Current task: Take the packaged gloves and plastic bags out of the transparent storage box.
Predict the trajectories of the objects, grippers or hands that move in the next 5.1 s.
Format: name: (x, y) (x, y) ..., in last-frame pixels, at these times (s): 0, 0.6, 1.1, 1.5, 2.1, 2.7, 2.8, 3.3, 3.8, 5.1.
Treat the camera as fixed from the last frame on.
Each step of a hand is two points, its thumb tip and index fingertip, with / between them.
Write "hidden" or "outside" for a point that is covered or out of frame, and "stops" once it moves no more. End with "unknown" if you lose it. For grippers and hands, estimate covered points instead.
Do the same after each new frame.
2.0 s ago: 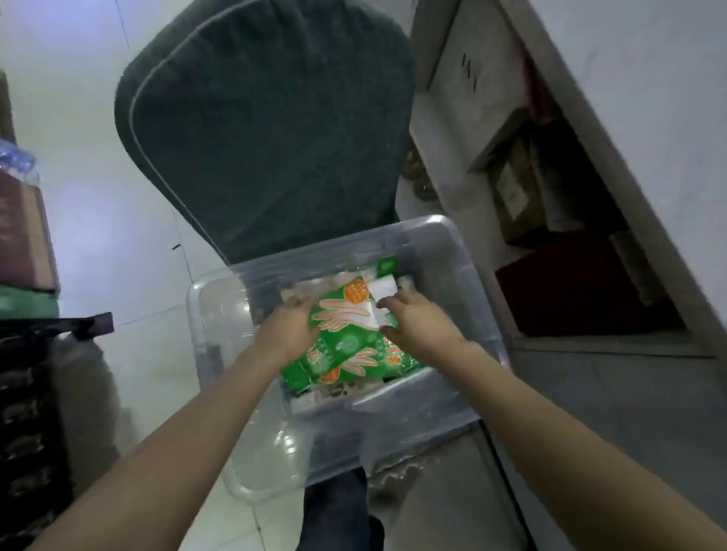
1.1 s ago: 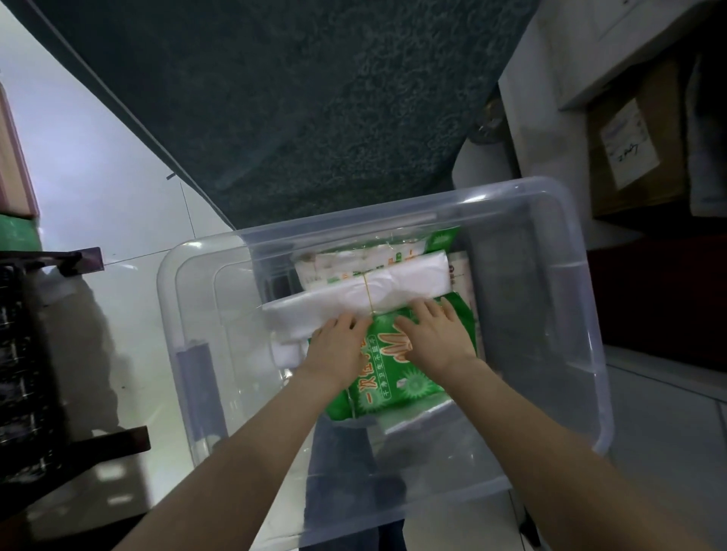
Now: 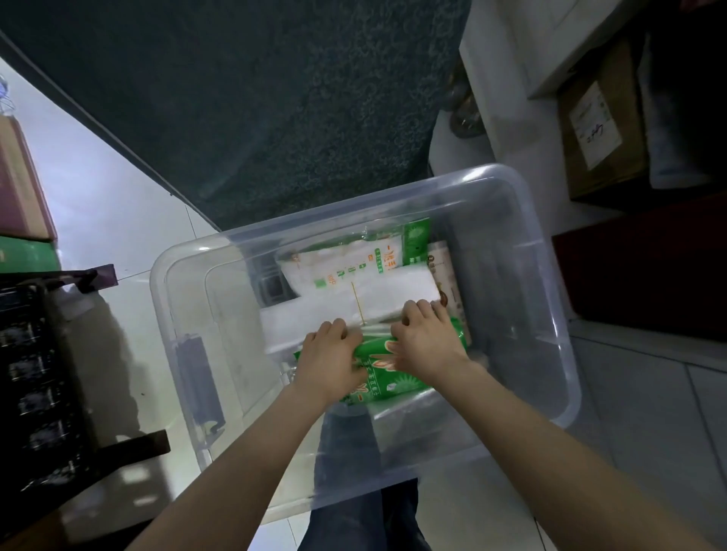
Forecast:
green glove packet: (381, 366) (379, 366) (387, 329) (397, 347) hidden hidden hidden hidden hidden hidden
white and green glove packet: (354, 262) (354, 262) (363, 261) (384, 288) outside hidden hidden hidden hidden hidden
left hand: (363, 370)/(359, 338) (369, 372)/(357, 345) (335, 283)/(331, 251) (341, 295)/(345, 286) outside unknown
right hand: (389, 345)/(396, 330) (406, 353)/(398, 332) (430, 316)/(404, 290) (434, 330)/(415, 308) outside unknown

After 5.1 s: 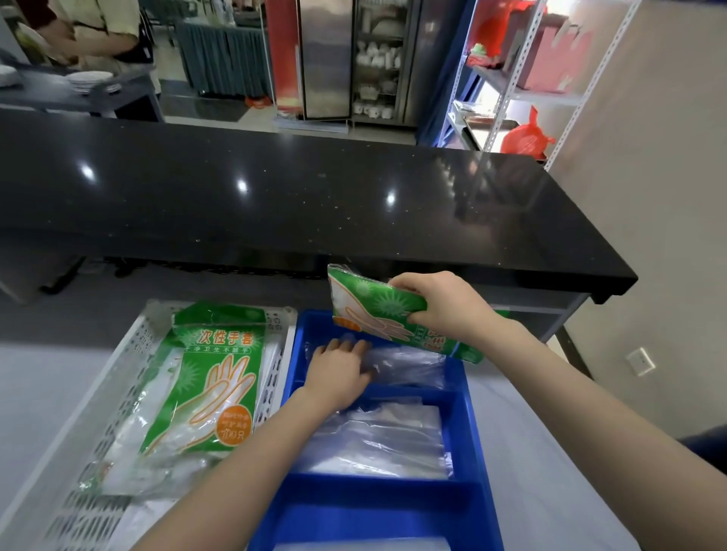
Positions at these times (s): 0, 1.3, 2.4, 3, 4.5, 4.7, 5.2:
green glove packet: (392, 316) (364, 330) (372, 395) (372, 395) (372, 395) (372, 395) hidden
green glove packet: (207, 386) (207, 386) (207, 386) (204, 390) (383, 345) (391, 344) (372, 367)
white and green glove packet: (148, 437) (148, 437) (148, 437) (148, 437) (148, 437) (148, 437) (175, 416)
loose clear plastic gloves: (398, 366) (411, 394) (351, 382) (307, 357) (472, 340) (471, 334) (359, 329)
left hand: (372, 368)/(363, 348) (367, 379)/(384, 363) (346, 406)/(351, 364) (227, 388)/(211, 350) (367, 331)/(390, 309) (364, 351)/(384, 319) (189, 387)/(172, 365)
right hand: (410, 317)/(386, 285) (383, 316)/(357, 288) (364, 397)/(354, 371) (334, 342)/(335, 340) (518, 338)/(527, 344) (517, 338)/(514, 347) (392, 329)/(398, 334)

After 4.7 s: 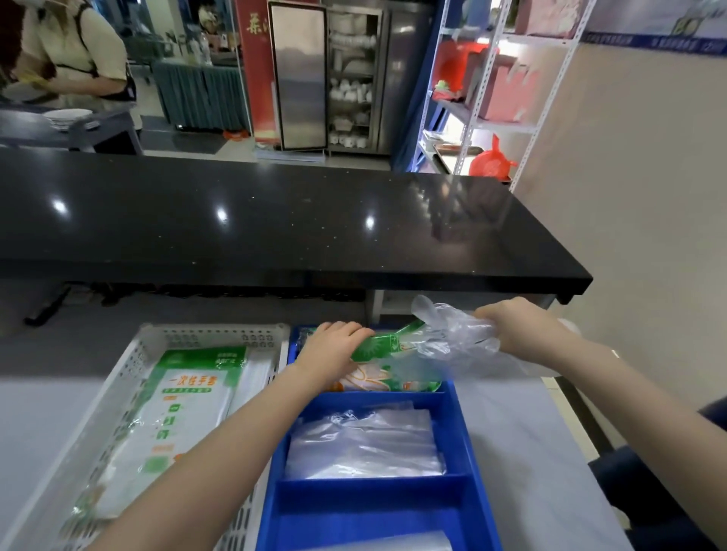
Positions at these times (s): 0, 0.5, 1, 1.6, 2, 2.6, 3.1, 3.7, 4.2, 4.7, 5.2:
green glove packet: (381, 350) (365, 372) (365, 372) (365, 372) (365, 372) hidden hidden hidden hidden hidden hidden
white and green glove packet: (170, 420) (182, 429) (186, 422) (279, 338) (359, 353) (379, 367) (387, 355) (372, 344) stops
loose clear plastic gloves: (452, 335) (352, 337) (322, 348) (448, 317) (481, 334) (481, 339) (463, 330) (383, 327) (361, 365) (368, 351) (352, 375)
left hand: (355, 361)/(373, 330) (186, 407)/(167, 386) (176, 423)/(165, 389) (264, 321)/(289, 306) (348, 317)/(361, 307) (352, 387)/(374, 342) (352, 384)/(371, 344) (304, 332)/(315, 307) (326, 373)/(348, 344) (320, 347)/(324, 326) (356, 345)/(357, 341)
right hand: (493, 336)/(490, 343) (381, 336)/(387, 340) (350, 347)/(358, 347) (468, 326)/(479, 328) (508, 344)/(529, 345) (502, 351)/(515, 353) (486, 341)/(497, 344) (416, 323)/(417, 327) (380, 359)/(375, 342) (426, 345)/(421, 345) (369, 370)/(358, 361)

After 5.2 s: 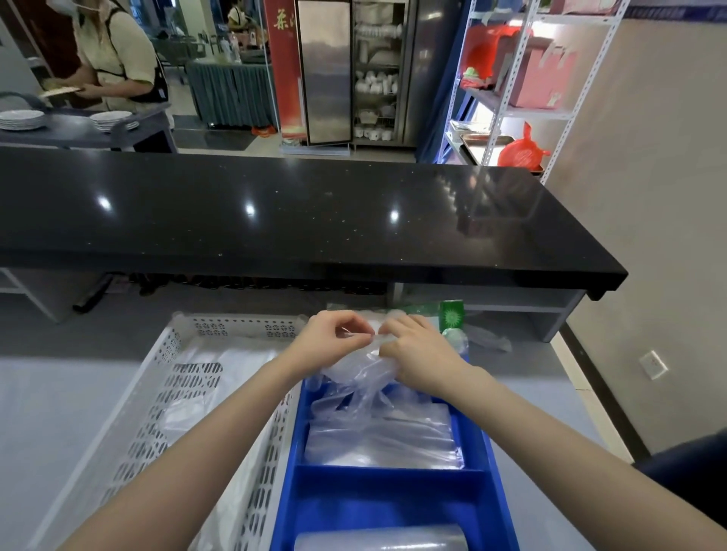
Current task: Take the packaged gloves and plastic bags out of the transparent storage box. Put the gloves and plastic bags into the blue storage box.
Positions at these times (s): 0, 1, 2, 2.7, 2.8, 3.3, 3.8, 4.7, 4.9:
loose clear plastic gloves: (369, 366) (379, 365) (375, 377) (377, 375) (378, 376) (383, 378) (383, 378) hidden hidden
left hand: (374, 336)/(375, 333) (354, 363)/(356, 363) (348, 380)/(359, 374) (359, 370)/(362, 363) (356, 370)/(362, 368) (355, 378)/(360, 378) (349, 376)/(342, 381) outside outside
right hand: (387, 362)/(376, 353) (422, 370)/(408, 359) (401, 383)/(393, 376) (399, 370)/(393, 364) (400, 372)/(392, 368) (429, 378)/(408, 377) (427, 387)/(413, 378) outside outside

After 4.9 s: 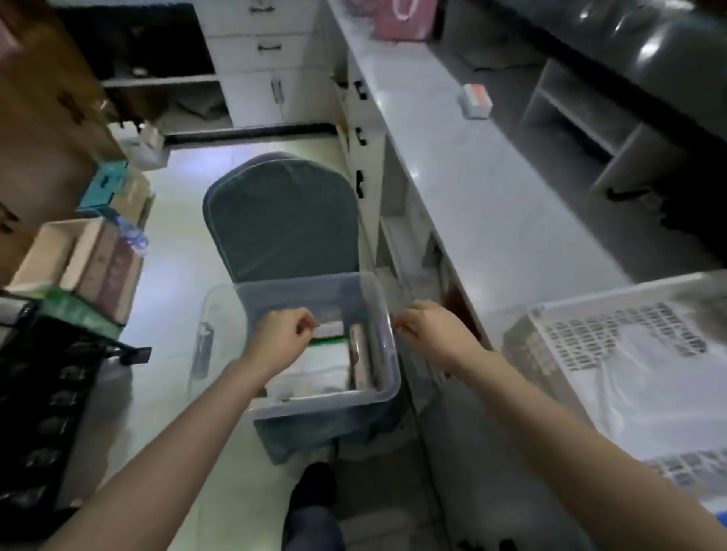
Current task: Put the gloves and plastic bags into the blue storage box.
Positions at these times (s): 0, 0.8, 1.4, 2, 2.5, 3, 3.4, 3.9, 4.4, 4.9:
rubber-banded bundle of plastic bags: hidden (300, 374) (290, 353) (315, 343) (326, 332) (307, 317) (384, 282) outside outside outside
small folded bundle of plastic bags: hidden (284, 321) (284, 321) (284, 321) (302, 328) (296, 251) hidden hidden hidden hidden
left hand: (309, 327)/(316, 327) (287, 389)/(287, 377) (278, 352)/(279, 354) (304, 374)/(296, 370) (299, 375)/(308, 375) (292, 294)/(301, 297) (391, 259)/(405, 266) outside outside outside
right hand: (403, 326)/(393, 325) (322, 379)/(317, 370) (316, 355)/(314, 352) (342, 354)/(344, 348) (347, 352)/(351, 343) (344, 325)/(344, 320) (425, 313)/(422, 298) outside outside outside

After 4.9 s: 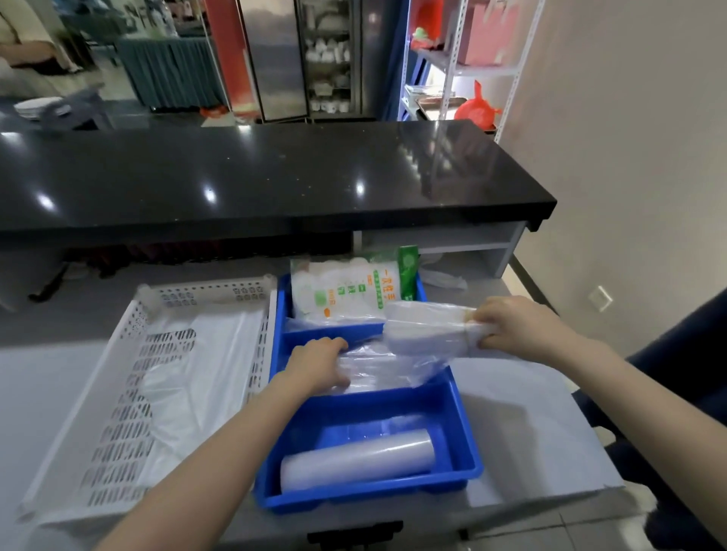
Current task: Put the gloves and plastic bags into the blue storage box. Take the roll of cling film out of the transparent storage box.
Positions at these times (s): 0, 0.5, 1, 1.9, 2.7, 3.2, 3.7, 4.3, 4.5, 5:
rubber-banded bundle of plastic bags: (432, 329) (413, 295) (366, 355) (363, 374) hidden hidden hidden hidden hidden hidden
stack of clear plastic bags: (381, 368) (382, 366) (328, 332) (367, 325) (359, 360) (354, 364) (339, 377) (321, 418) hidden hidden
left hand: (345, 380)/(346, 344) (345, 379)/(340, 375) (288, 346)/(283, 336) (341, 341)/(336, 333) (335, 365)/(350, 344) (326, 363)/(334, 345) (311, 389)/(310, 362) outside outside outside
right hand: (479, 341)/(483, 334) (456, 308)/(460, 298) (374, 341)/(370, 334) (380, 325)/(376, 298) (390, 362)/(373, 343) (391, 366)/(377, 342) (376, 369)/(373, 357) outside outside outside

